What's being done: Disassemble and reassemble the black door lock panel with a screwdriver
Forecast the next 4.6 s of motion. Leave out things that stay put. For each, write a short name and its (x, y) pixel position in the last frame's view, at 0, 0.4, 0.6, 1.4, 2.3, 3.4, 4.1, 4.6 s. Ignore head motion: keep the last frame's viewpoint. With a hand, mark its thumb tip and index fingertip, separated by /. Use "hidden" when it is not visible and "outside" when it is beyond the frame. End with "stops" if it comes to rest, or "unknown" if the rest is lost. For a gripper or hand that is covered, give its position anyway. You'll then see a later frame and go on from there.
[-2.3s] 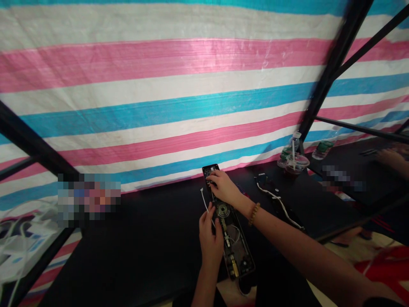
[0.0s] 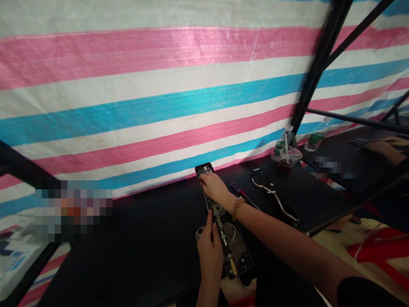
purple and red handled screwdriver: (240, 192) (240, 192) (240, 192) (240, 192) (240, 192) (242, 189) (281, 179) (308, 212)
small brass metal plate: (199, 233) (199, 233) (199, 233) (206, 234) (202, 224) (219, 212) stops
left hand: (214, 225)/(211, 211) (214, 226)/(210, 212) (215, 225)/(210, 212) (207, 236)/(201, 226) (199, 222)/(197, 216) (219, 210)/(217, 204) (189, 238)/(188, 233) (222, 210)/(221, 204)
right hand: (202, 182)/(200, 184) (202, 183)/(201, 185) (205, 183)/(201, 183) (247, 208)/(244, 209) (216, 210)/(214, 210) (235, 191)/(238, 188) (263, 182)/(262, 177) (295, 218)/(295, 220)

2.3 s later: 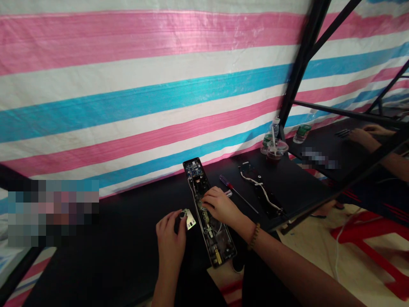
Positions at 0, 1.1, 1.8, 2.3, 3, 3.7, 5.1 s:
purple and red handled screwdriver: (233, 189) (229, 183) (256, 173) (284, 203) (226, 181) (218, 185) (218, 185)
thick white connector cable: (261, 186) (261, 186) (261, 186) (261, 186) (261, 186) hidden (217, 182)
small brass metal plate: (189, 219) (206, 207) stops
left hand: (185, 217)/(183, 212) (205, 204)/(204, 199) (175, 233)/(175, 228) (206, 205)/(206, 199) (209, 223)/(197, 211) (204, 224)/(190, 215) (210, 224)/(198, 213)
right hand: (202, 205)/(200, 205) (223, 185)/(227, 182) (247, 176)/(247, 171) (278, 208)/(278, 210) (227, 180)/(231, 181) (235, 169)/(237, 167) (202, 177)/(201, 178)

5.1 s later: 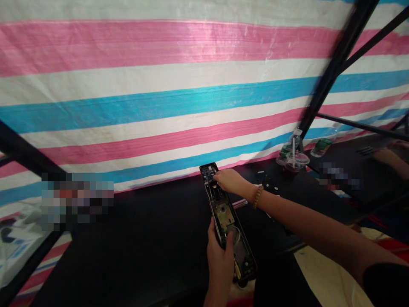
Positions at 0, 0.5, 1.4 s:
black lock back cover plate: (272, 193) (272, 193) (278, 201)
thick white connector cable: (235, 189) (240, 195) (229, 227)
left hand: (227, 232)/(214, 219) (228, 235)/(219, 225) (232, 252)/(235, 247)
right hand: (219, 182)/(218, 183) (241, 199)/(235, 193) (293, 233)/(288, 224)

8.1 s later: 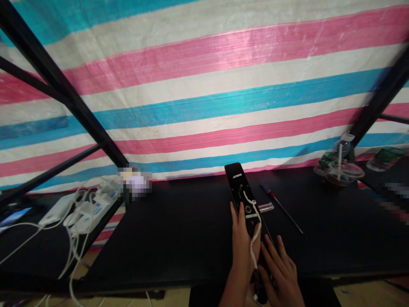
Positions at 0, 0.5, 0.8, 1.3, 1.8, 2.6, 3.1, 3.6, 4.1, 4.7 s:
purple and red handled screwdriver: (275, 200) (275, 200) (275, 200) (275, 200) (275, 200) (275, 200) (275, 200) (276, 194) (325, 196) (326, 262)
left hand: (256, 223)/(241, 202) (250, 221)/(233, 207) (253, 224)/(236, 208) (248, 226)/(241, 209) (251, 227)/(242, 210) (249, 227)/(244, 209) (249, 225)/(243, 210) (249, 256)/(252, 241) (211, 223)/(210, 219) (214, 227)/(213, 227)
right hand: (263, 267)/(261, 244) (275, 276)/(268, 265) (273, 269)/(268, 262) (266, 271)/(262, 256) (263, 271)/(260, 265) (264, 266)/(258, 264) (281, 197)/(282, 194) (277, 190)/(276, 196) (311, 201)/(306, 207) (302, 255)/(299, 254)

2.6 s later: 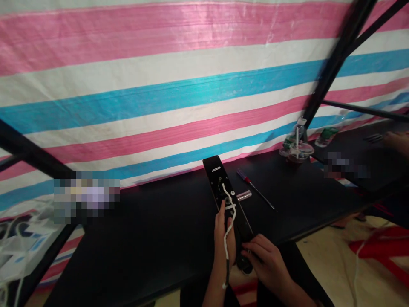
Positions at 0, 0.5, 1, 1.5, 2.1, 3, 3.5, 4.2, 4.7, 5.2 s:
purple and red handled screwdriver: (251, 185) (251, 185) (250, 180) (287, 176) (291, 232) (286, 230) (273, 233) (294, 240) (290, 228) (308, 254)
left hand: (229, 217)/(222, 201) (228, 215)/(222, 202) (230, 244)/(232, 229) (191, 222)/(190, 218) (195, 226)/(194, 226) (224, 244)/(222, 244) (222, 240)/(219, 239) (229, 242)/(227, 242) (231, 248)/(230, 250) (219, 239)/(219, 240)
right hand: (244, 250)/(240, 249) (255, 182)/(255, 179) (251, 176)/(250, 183) (277, 183)/(274, 188) (274, 231)/(271, 230) (275, 231)/(272, 231) (271, 232)/(270, 232) (284, 239)/(277, 239) (281, 228)/(278, 230) (284, 258)/(274, 253)

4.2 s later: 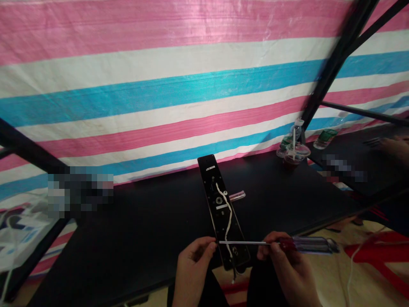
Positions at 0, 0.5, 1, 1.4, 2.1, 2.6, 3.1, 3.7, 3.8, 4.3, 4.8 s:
purple and red handled screwdriver: (281, 244) (279, 232) (292, 261) (268, 221) (239, 199) (232, 197) (235, 197) (242, 195) (249, 189) (267, 191) (278, 195)
tiny black screw: (217, 242) (219, 248) (209, 243) (215, 206) hidden hidden hidden (207, 197) (206, 196) (208, 203) (211, 207)
left hand: (218, 242)/(216, 243) (219, 249)/(218, 251) (206, 239)/(207, 240) (209, 214)/(208, 211) (215, 209)/(210, 200) (216, 209)/(208, 200) (211, 207)/(206, 199) (210, 203)/(206, 196) (209, 203)/(206, 197) (203, 206)/(203, 202) (207, 211)/(204, 207)
right hand: (271, 242)/(266, 242) (270, 231)/(267, 233) (267, 263)/(258, 257) (247, 217)/(241, 217) (227, 199)/(224, 201) (222, 198)/(218, 198) (223, 199)/(219, 199) (227, 194)/(224, 197) (234, 190)/(230, 193) (259, 188)/(252, 192) (270, 192)/(260, 197)

